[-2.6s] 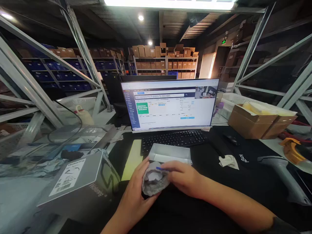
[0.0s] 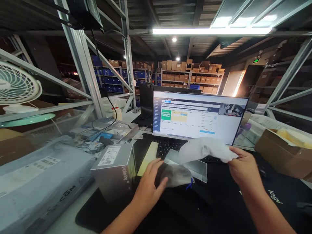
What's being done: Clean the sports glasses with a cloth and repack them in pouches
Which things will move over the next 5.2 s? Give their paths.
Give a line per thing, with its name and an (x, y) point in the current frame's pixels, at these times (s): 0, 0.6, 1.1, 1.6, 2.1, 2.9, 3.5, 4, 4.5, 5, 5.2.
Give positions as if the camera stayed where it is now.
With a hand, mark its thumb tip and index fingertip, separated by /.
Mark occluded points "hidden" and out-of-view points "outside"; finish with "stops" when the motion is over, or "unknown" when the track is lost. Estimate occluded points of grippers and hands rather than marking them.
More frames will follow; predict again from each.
clear sports glasses with black arms: hidden (181, 167) (181, 163) (172, 155) (170, 156) (172, 164) (193, 137) (231, 124) (220, 127) (203, 138) (197, 148)
white soft protective bag: (207, 150) (182, 164) (185, 158) (226, 192) (177, 190) (198, 195) stops
narrow translucent plastic sleeve: hidden hidden hidden (174, 159) (173, 158) (172, 174) (172, 212) (199, 201) hidden hidden hidden
left hand: (164, 178)/(163, 163) (164, 174)/(167, 176) (163, 173)/(165, 169) (154, 162)/(153, 163) (153, 163)/(153, 162) (153, 164)/(155, 164) (170, 195)/(173, 197) (194, 202)/(202, 193) outside/(213, 208) (200, 179)/(198, 166) (193, 162)/(189, 132)
right hand: (221, 156)/(218, 147) (198, 168)/(194, 165) (201, 158)/(204, 155) (213, 164)/(220, 159) (186, 202)/(174, 203) (190, 166)/(189, 175) (208, 152)/(206, 158) (248, 142)/(241, 146) (242, 143)/(236, 150) (225, 149)/(224, 153) (220, 153)/(216, 155)

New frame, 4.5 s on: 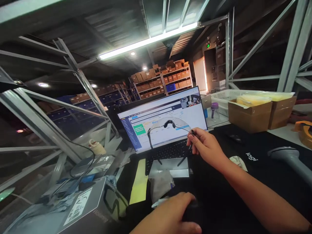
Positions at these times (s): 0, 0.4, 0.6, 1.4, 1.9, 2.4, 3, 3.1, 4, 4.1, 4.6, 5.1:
clear sports glasses with black arms: (169, 128) (164, 142) (161, 155) (163, 169) (162, 168) (159, 162) (155, 158) (154, 157) (163, 162) (163, 161) (167, 165) (155, 175)
light grey cleaning cloth: (238, 162) (238, 162) (238, 162) (238, 162) (238, 162) (231, 163) (180, 150) (171, 160) (174, 168) (173, 167) (191, 167) (169, 160)
left hand: outside/(197, 202) (166, 185)/(163, 173) (157, 172)/(140, 148) (151, 174)/(156, 163) (150, 172)/(151, 162) (147, 172)/(148, 160) (147, 173)/(148, 160) (148, 172)/(148, 159) (160, 177)/(160, 163) (159, 177)/(160, 163) (157, 177)/(160, 162) (155, 176)/(158, 161)
right hand: (188, 135)/(189, 142) (183, 144)/(185, 148) (180, 150)/(179, 153) (197, 146)/(195, 138) (220, 142)/(218, 141) (220, 156)/(221, 152) (174, 149)/(176, 152) (161, 169)/(164, 171) (158, 170)/(175, 169) (160, 165)/(177, 164) (174, 151)/(186, 147) (163, 184)/(151, 183)

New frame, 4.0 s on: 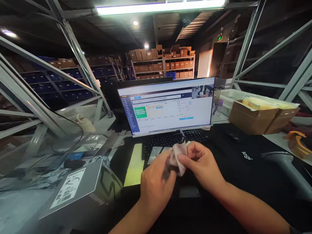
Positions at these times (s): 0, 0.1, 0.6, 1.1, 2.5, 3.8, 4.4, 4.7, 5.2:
clear sports glasses with black arms: (177, 151) (177, 150) (179, 154) (164, 163) (170, 151) (182, 153) (180, 153) (178, 153) (174, 153)
light grey cleaning cloth: (178, 158) (178, 157) (195, 159) (173, 149) (179, 152) hidden (185, 163) (189, 156) (179, 166)
left hand: (170, 166)/(172, 151) (168, 166)/(172, 152) (166, 166)/(171, 150) (163, 164)/(169, 149) (163, 161)/(164, 144) (172, 166)/(171, 147) (169, 164)/(169, 145) (169, 164)/(169, 145) (163, 165)/(164, 144)
right hand: (176, 160)/(191, 160) (180, 154)/(193, 155) (192, 141)/(202, 139) (176, 174)/(162, 172) (188, 141)/(182, 136) unknown

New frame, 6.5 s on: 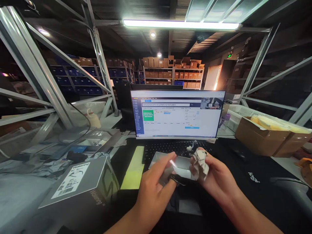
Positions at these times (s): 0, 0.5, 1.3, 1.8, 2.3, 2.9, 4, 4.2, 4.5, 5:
clear sports glasses with black arms: (183, 164) (183, 167) (190, 175) (189, 174) (185, 165) (179, 161) (181, 167) (182, 172) (178, 171) (173, 148)
light grey cleaning cloth: (199, 164) (181, 174) (185, 179) (185, 177) (194, 162) (199, 158) (209, 143) (200, 153) (194, 180) (194, 160)
left hand: (172, 175)/(173, 155) (175, 173)/(177, 153) (173, 185)/(185, 158) (174, 184)/(188, 159) (174, 176)/(176, 154) (165, 169)/(172, 152) (166, 176)/(181, 158) (169, 180)/(185, 161) (167, 175)/(176, 162) (161, 167)/(163, 152)
right hand: (202, 157)/(201, 154) (185, 172)/(183, 166) (187, 179)/(185, 171) (184, 180)/(181, 169) (196, 153)/(190, 152) (204, 149)/(198, 143) (215, 144)/(210, 140) (210, 153)/(205, 150) (195, 181)/(198, 177) (192, 165)/(206, 168)

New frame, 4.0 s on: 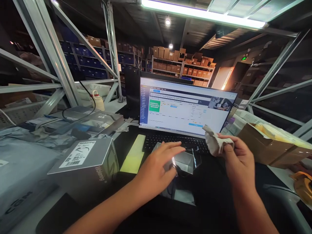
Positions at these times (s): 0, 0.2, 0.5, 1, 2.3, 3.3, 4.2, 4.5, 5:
clear sports glasses with black arms: (185, 159) (186, 164) (181, 163) (180, 140) (186, 150) (190, 148) (195, 146) (193, 149) (196, 150)
light grey cleaning cloth: (215, 141) (205, 149) (196, 173) (198, 155) (195, 169) (191, 166) (196, 166) (189, 170) (206, 161)
left hand: (169, 165)/(186, 150) (171, 169)/(190, 154) (169, 164)/(181, 153) (166, 156)/(171, 141) (174, 180)/(187, 154) (172, 170)/(183, 153) (175, 162)/(183, 151) (177, 162)/(181, 157) (180, 164)/(183, 162)
right hand: (221, 143)/(216, 139) (216, 151)/(211, 147) (197, 174)/(201, 171) (197, 159)/(210, 163) (192, 164)/(208, 170) (190, 162)/(203, 177) (197, 162)/(209, 170) (185, 178)/(202, 178) (215, 151)/(215, 156)

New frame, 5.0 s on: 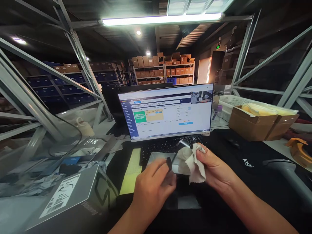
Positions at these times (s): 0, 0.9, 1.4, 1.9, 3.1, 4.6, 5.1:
clear sports glasses with black arms: (181, 153) (183, 158) (189, 156) (187, 155) (183, 157) (188, 164) (192, 167)
light grey cleaning cloth: (192, 162) (180, 167) (190, 153) (176, 166) (219, 142) (216, 133) (215, 137)
left hand: (170, 172)/(172, 169) (173, 176)/(174, 176) (177, 178)/(178, 174) (175, 175)/(173, 171) (173, 173)/(170, 173) (180, 183)/(178, 176) (178, 185)/(179, 179)
right hand: (196, 151)/(201, 154) (185, 164)/(183, 154) (192, 149)/(193, 142) (178, 172)/(180, 170) (228, 146)/(221, 142) (219, 126)/(218, 125) (220, 130)/(218, 130)

